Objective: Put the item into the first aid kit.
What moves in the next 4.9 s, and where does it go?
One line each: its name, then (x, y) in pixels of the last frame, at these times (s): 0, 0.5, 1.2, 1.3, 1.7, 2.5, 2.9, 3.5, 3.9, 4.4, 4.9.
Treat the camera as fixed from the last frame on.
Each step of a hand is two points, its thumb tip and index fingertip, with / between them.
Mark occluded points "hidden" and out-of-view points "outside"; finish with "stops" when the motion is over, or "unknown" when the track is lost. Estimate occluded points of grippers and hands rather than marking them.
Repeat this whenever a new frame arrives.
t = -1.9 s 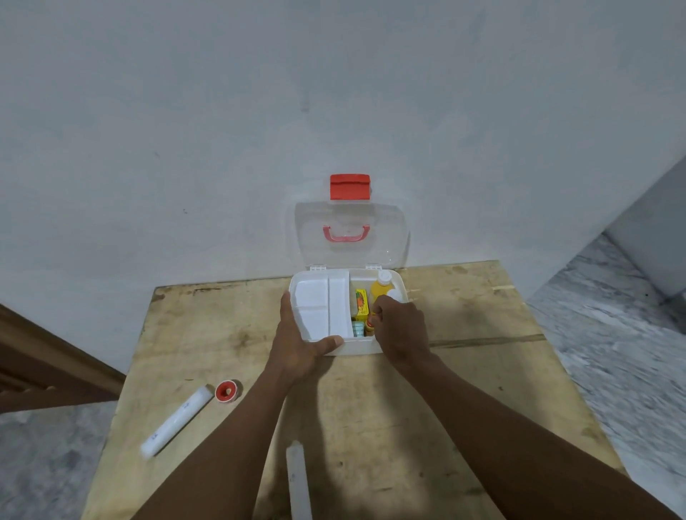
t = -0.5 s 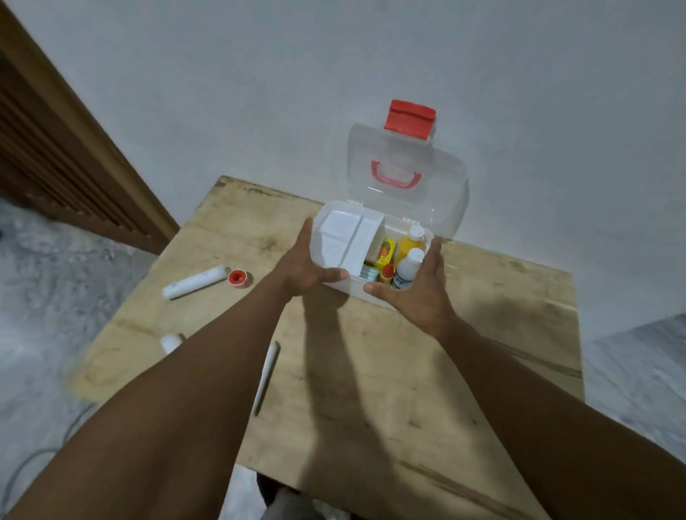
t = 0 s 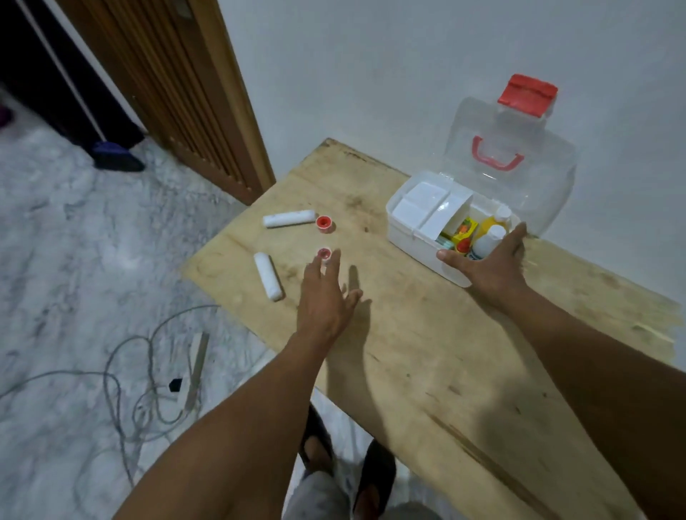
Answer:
white bandage roll: (268, 276) (269, 272) (300, 286) (307, 288) (366, 238) (472, 205) (459, 213) (486, 247) (482, 258) stops
white bandage roll: (323, 289) (323, 289) (318, 296) (318, 297) (379, 253) (461, 217) (463, 227) (466, 240) (468, 249) (464, 249) (462, 248)
left hand: (360, 290)/(334, 248) (321, 292)/(277, 261) (297, 304)/(287, 280) (307, 299)/(301, 292) (363, 245)/(375, 255) (464, 197)/(464, 189) (454, 212)/(455, 207) (480, 246)/(482, 234) (468, 252)/(468, 242) (458, 239)/(465, 242) (398, 214)/(409, 202)
right hand: (439, 252)/(523, 221) (440, 251)/(521, 219) (438, 251)/(518, 220) (437, 251)/(518, 220) (440, 251)/(525, 221) (435, 246)/(515, 219) (439, 249)/(518, 220) (450, 274)/(528, 229) (452, 273)/(529, 229) (445, 253)/(522, 220) (445, 253)/(515, 218)

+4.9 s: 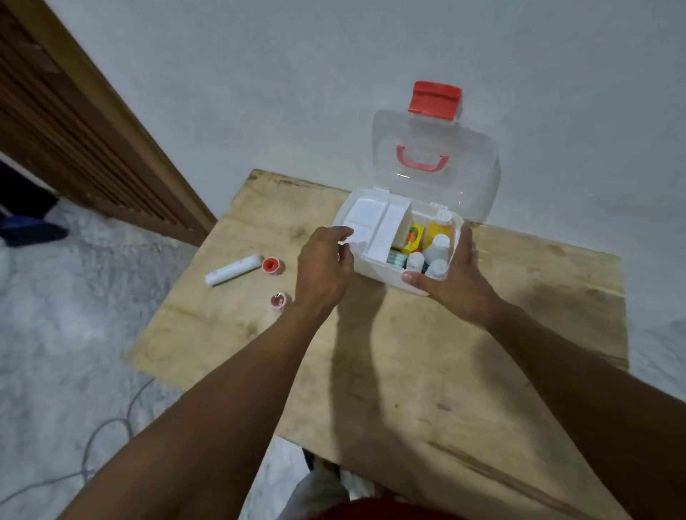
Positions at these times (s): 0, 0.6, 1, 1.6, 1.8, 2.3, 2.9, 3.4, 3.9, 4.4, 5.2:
white bandage roll: (233, 270) (243, 266) (246, 256) (338, 206) (378, 217) (386, 228) stops
tape roll with bright red core: (272, 266) (272, 266) (272, 266) (272, 266) (272, 266) (272, 266) (272, 266) (272, 266) (282, 248) (292, 230) (363, 200)
clear tape roll with red core: (279, 301) (279, 301) (279, 301) (279, 301) hidden hidden hidden hidden hidden (303, 238) hidden
left hand: (342, 248)/(349, 231) (240, 289)/(240, 261) (228, 268)/(242, 247) (340, 212)/(340, 177) (381, 224)/(384, 189) (388, 233)/(388, 207) (374, 233)/(372, 210) (297, 315)/(280, 290) (292, 266)/(270, 266) (302, 230)/(288, 217) (363, 203)/(363, 206)
right hand: (399, 276)/(457, 220) (402, 276)/(443, 222) (400, 272)/(441, 219) (398, 272)/(457, 223) (398, 272)/(460, 220) (405, 274)/(451, 214) (398, 274)/(457, 221) (400, 272)/(451, 219) (402, 272)/(451, 220) (405, 272)/(458, 220) (399, 270)/(462, 220)

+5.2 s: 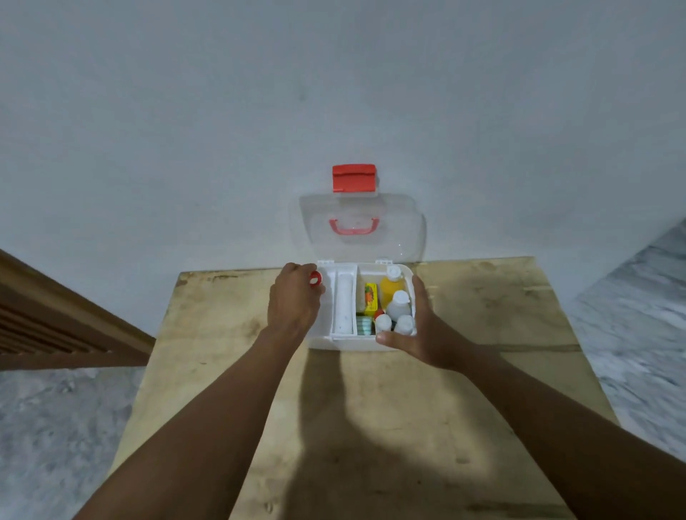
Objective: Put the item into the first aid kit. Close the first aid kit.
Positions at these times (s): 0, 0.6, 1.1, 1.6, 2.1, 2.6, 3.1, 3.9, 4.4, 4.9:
left hand: (315, 281)/(315, 284) (328, 305)/(310, 265) (320, 322)/(288, 265) (324, 319)/(288, 265) (336, 337)/(308, 286) (341, 336)/(310, 292) (341, 335)/(309, 286) (337, 335)/(311, 290) (337, 334)/(308, 289) (339, 339)/(300, 302)
right hand: (375, 339)/(411, 271) (370, 338)/(405, 270) (369, 340)/(400, 270) (372, 340)/(401, 272) (382, 337)/(406, 276) (369, 335)/(413, 271) (416, 236)/(430, 218) (372, 233)/(376, 199) (355, 245)/(366, 232) (361, 321)/(368, 319)

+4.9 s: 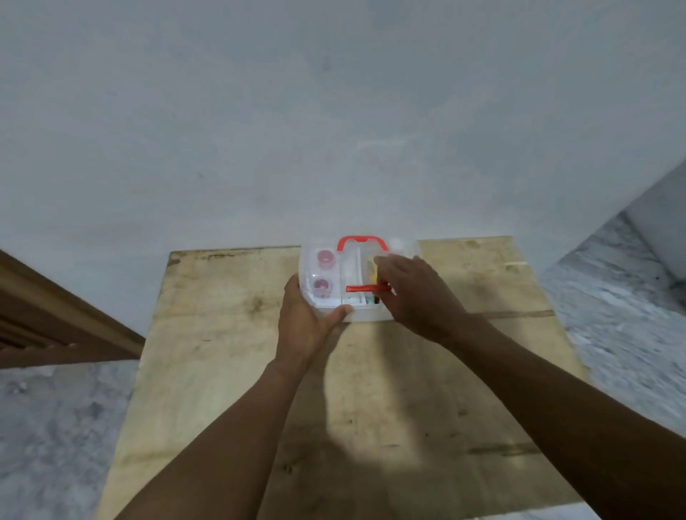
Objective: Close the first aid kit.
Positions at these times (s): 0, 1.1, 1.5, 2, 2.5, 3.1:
clear first aid kit with red latch: (359, 278) (362, 280) (362, 280) (362, 280) (363, 278) (364, 251)
left hand: (353, 307)/(311, 274) (351, 315)/(304, 264) (353, 320)/(312, 273) (352, 311)/(310, 269) (365, 309)/(307, 262) (363, 279)/(318, 245)
right hand: (377, 287)/(382, 286) (382, 320)/(407, 272) (369, 311)/(404, 265) (370, 303)/(405, 271) (375, 314)/(420, 264) (374, 282)/(412, 232)

